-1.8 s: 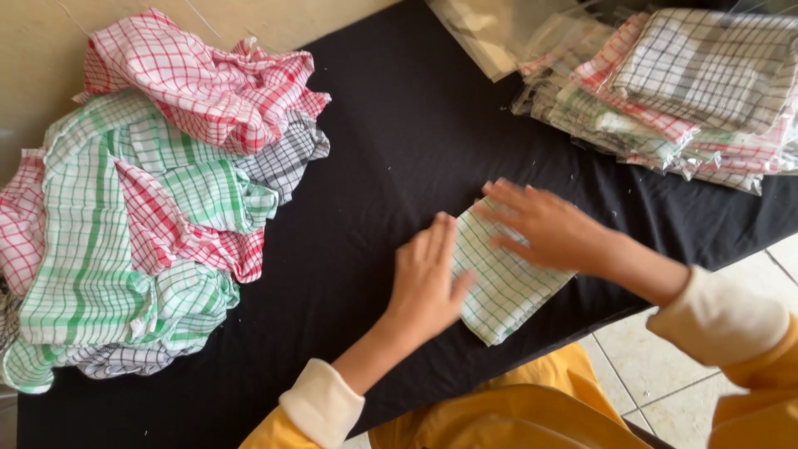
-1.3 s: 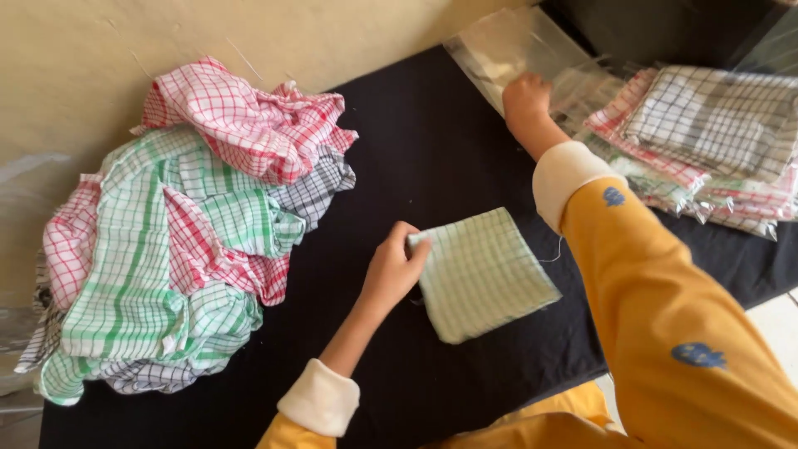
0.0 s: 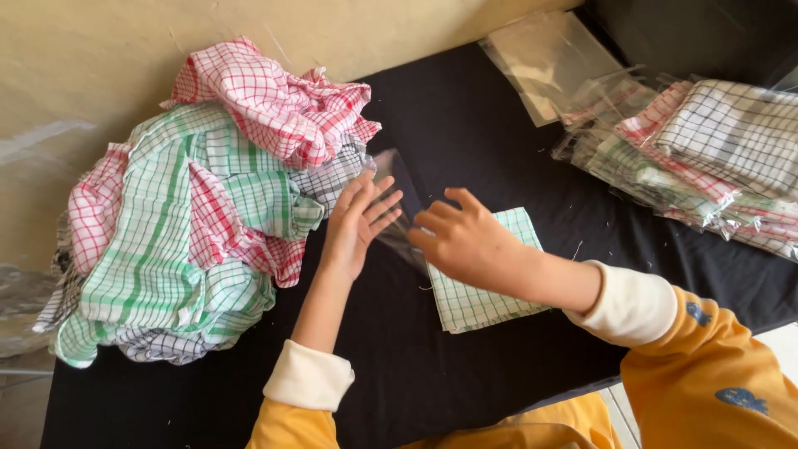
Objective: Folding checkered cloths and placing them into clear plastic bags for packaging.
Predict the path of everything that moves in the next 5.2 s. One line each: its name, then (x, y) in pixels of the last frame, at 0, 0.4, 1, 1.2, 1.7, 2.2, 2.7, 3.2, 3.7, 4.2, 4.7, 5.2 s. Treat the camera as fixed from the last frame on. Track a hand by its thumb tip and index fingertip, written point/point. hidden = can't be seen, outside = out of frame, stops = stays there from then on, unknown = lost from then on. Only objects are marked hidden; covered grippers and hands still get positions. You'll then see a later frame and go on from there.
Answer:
folded green checkered cloth: (489, 277) (489, 277) (489, 277) (489, 277) (489, 277) (491, 272) (509, 215) (571, 234) (498, 232) (505, 253) (498, 256) (499, 266)
clear plastic bag: (405, 210) (395, 190) (398, 200) (378, 190) (386, 203) (401, 322) (411, 305) (412, 304) (405, 319) (400, 319) (397, 312) (391, 307)
left hand: (360, 184)/(373, 174) (389, 197)/(393, 185) (374, 194)/(389, 171) (365, 196)/(366, 168) (367, 205)/(383, 197) (416, 280)/(431, 278) (419, 263)/(428, 268) (426, 270)/(432, 272) (423, 275)/(430, 281) (422, 262)/(434, 278) (426, 256)/(428, 265) (417, 237)/(426, 252)
right hand: (427, 240)/(420, 237) (427, 186)/(438, 143) (444, 190)/(430, 183) (441, 231)/(430, 214) (469, 221)/(441, 217) (460, 253)/(458, 229) (493, 194)/(476, 169) (572, 196)/(548, 172) (476, 209)/(463, 199) (466, 224)/(454, 221) (459, 219)/(451, 224) (451, 230)/(443, 236)

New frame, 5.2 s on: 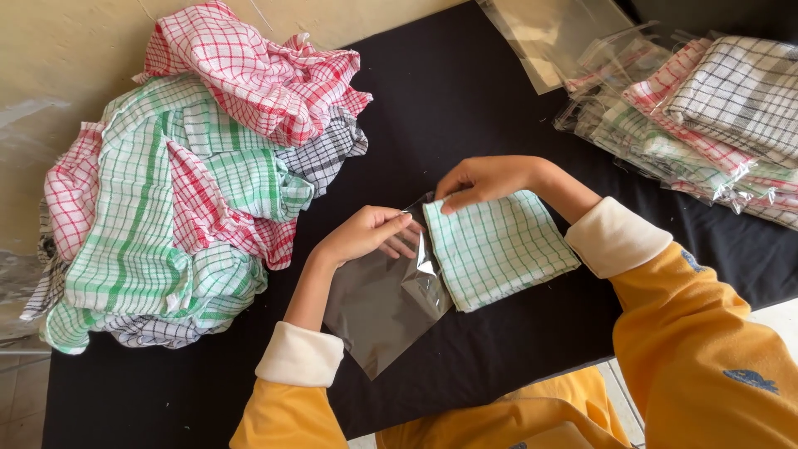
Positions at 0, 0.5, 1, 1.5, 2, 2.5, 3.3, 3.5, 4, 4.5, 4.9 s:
folded green checkered cloth: (499, 246) (515, 204) (535, 207) (548, 213) (519, 215) (513, 212) (479, 256) (474, 269) (472, 266) (482, 256) (484, 259)
clear plastic bag: (387, 289) (390, 281) (393, 280) (396, 281) (398, 282) (401, 287) (407, 298) (403, 301) (401, 292) (403, 286) (405, 283)
left hand: (411, 217)/(423, 232) (407, 225)/(411, 232) (404, 221)/(410, 234) (405, 221)/(410, 239) (408, 222)/(412, 240) (417, 233)/(421, 244) (429, 239)/(434, 259) (433, 244)/(435, 259) (439, 245)/(438, 251) (431, 230)/(436, 239) (439, 230)/(446, 232)
right hand: (448, 208)/(440, 215) (473, 163)/(466, 161) (515, 173)/(503, 145) (550, 189)/(536, 151) (542, 233)/(530, 216) (538, 229)/(540, 225) (508, 254)/(479, 253) (503, 262)/(470, 271) (479, 274)/(457, 259) (476, 308)/(444, 284) (494, 315)/(456, 278)

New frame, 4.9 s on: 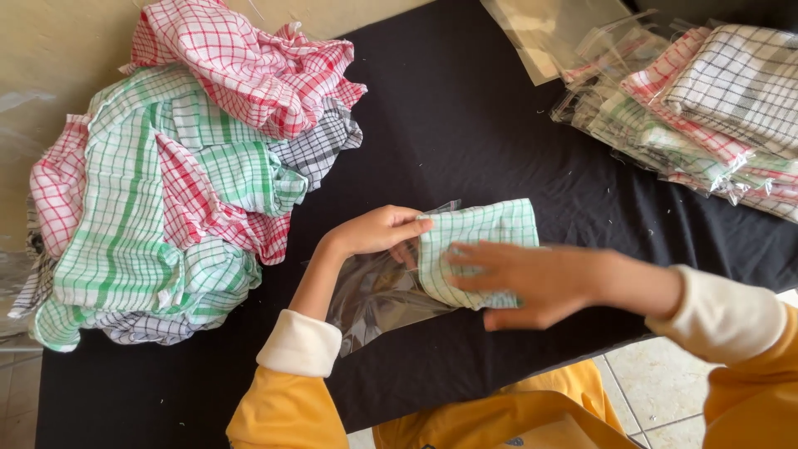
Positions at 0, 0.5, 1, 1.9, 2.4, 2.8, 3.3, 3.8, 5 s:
folded green checkered cloth: (479, 252) (496, 263) (458, 222) (455, 206) (452, 206) (450, 199) (447, 201) (458, 193) (449, 198)
clear plastic bag: (399, 277) (397, 257) (411, 113) (445, 126) (444, 100) (435, 96) (428, 126) (422, 131) (416, 122)
left hand: (433, 223)/(440, 225) (423, 211)/(433, 223) (399, 217)/(420, 183) (414, 205)/(392, 175) (426, 173)/(408, 161) (422, 166)/(408, 163) (403, 163)/(406, 165) (388, 160)/(410, 157) (410, 184)/(399, 167)
right hand: (488, 308)/(450, 271) (474, 232)/(459, 220) (473, 162)/(478, 155) (475, 171)/(480, 168) (468, 162)/(471, 156) (472, 157)/(476, 156) (441, 200)/(442, 182) (423, 192)/(424, 177) (461, 156)/(477, 148)

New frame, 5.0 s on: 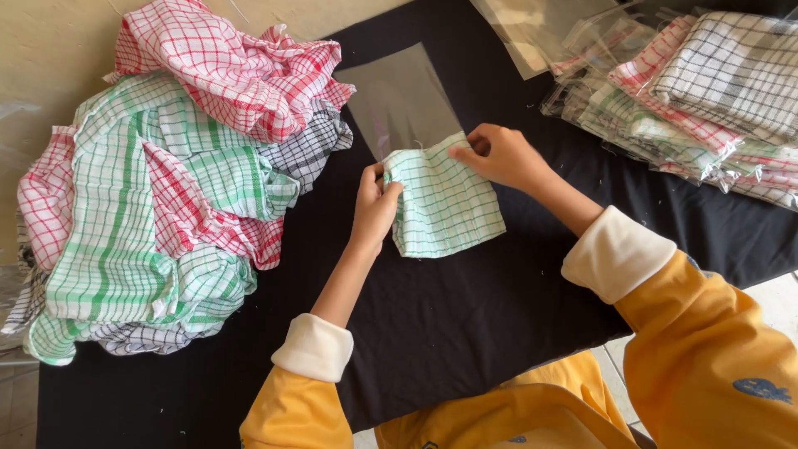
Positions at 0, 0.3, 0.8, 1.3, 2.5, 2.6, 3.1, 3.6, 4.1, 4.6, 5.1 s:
folded green checkered cloth: (443, 197) (441, 190) (441, 187) (445, 184) (429, 171) (429, 170) (423, 157) (419, 150) (413, 145) (410, 139) (424, 140)
clear plastic bag: (407, 122) (405, 108) (407, 108) (416, 123) (415, 141) (412, 135) (413, 137) (413, 139) (406, 144) (405, 137) (415, 135)
left hand: (402, 185)/(391, 167) (393, 183)/(387, 164) (393, 170)/(382, 167) (395, 174)/(388, 176) (397, 180)/(390, 184) (401, 179)/(390, 181) (396, 179)/(387, 181) (403, 183)/(392, 184) (404, 184)/(391, 187) (404, 179)/(395, 179) (390, 155)/(390, 170)
right hand: (453, 155)/(469, 146) (454, 160)/(460, 142) (447, 149)/(458, 144) (454, 144)/(461, 150) (452, 158)/(460, 152) (451, 161)/(458, 150) (455, 163)/(462, 143) (450, 164)/(461, 150) (448, 163)/(461, 140) (425, 194)/(416, 182) (443, 180)/(434, 147)

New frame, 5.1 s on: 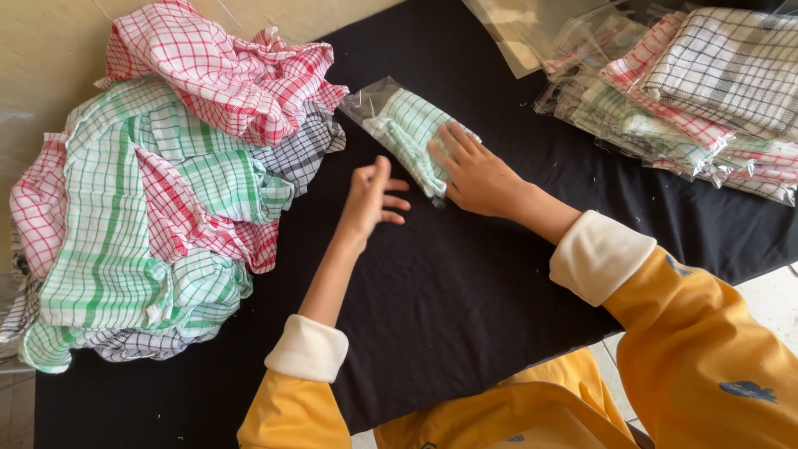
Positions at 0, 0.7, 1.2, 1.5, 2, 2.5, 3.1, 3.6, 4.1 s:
folded green checkered cloth: (418, 140) (404, 168) (411, 176) (409, 186) (411, 176) (395, 164) (400, 165) (389, 170) (386, 149)
clear plastic bag: (409, 135) (398, 163) (402, 168) (402, 176) (406, 174) (396, 170) (401, 175) (392, 177) (399, 149)
left hand: (384, 155)/(385, 170) (335, 152)/(373, 132) (332, 161)/(371, 140) (339, 158)/(383, 140) (349, 150)/(391, 134) (344, 150)/(377, 130) (347, 155)/(388, 138) (289, 150)/(350, 137) (339, 173)/(324, 140)
right hand: (438, 179)/(429, 146) (418, 208)/(395, 176) (407, 204)/(384, 167) (397, 229)/(377, 183) (396, 216)/(381, 169) (392, 228)/(374, 178) (394, 229)/(373, 190) (421, 212)/(383, 200) (478, 131)/(435, 126)

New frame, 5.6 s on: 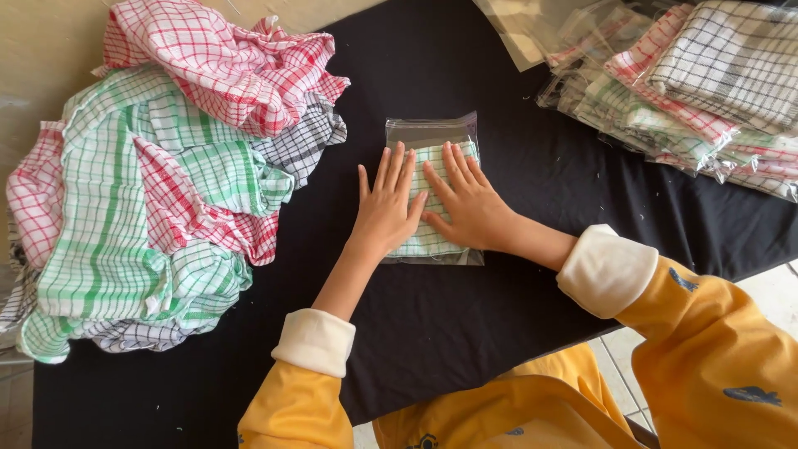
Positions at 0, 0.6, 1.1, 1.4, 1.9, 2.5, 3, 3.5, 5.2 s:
folded green checkered cloth: (430, 200) (441, 207) (435, 203) (434, 203) (427, 196) (448, 117) (425, 192) (405, 193) (713, 48)
clear plastic bag: (431, 191) (441, 198) (433, 188) (432, 185) (424, 177) (437, 101) (418, 174) (398, 177) (704, 38)
left hand: (425, 194)/(412, 152) (400, 166)/(391, 171) (388, 152)/(391, 151) (391, 151)/(390, 154) (377, 144)/(378, 144) (444, 187)/(410, 121) (370, 153)/(367, 132) (409, 184)/(376, 154) (335, 159)/(355, 162)
right hand: (422, 217)/(423, 166) (465, 148)/(475, 148) (468, 130)/(470, 125) (464, 128)/(468, 122) (460, 145)/(451, 117) (441, 174)/(456, 124) (460, 142)/(465, 118) (412, 205)/(403, 156) outside

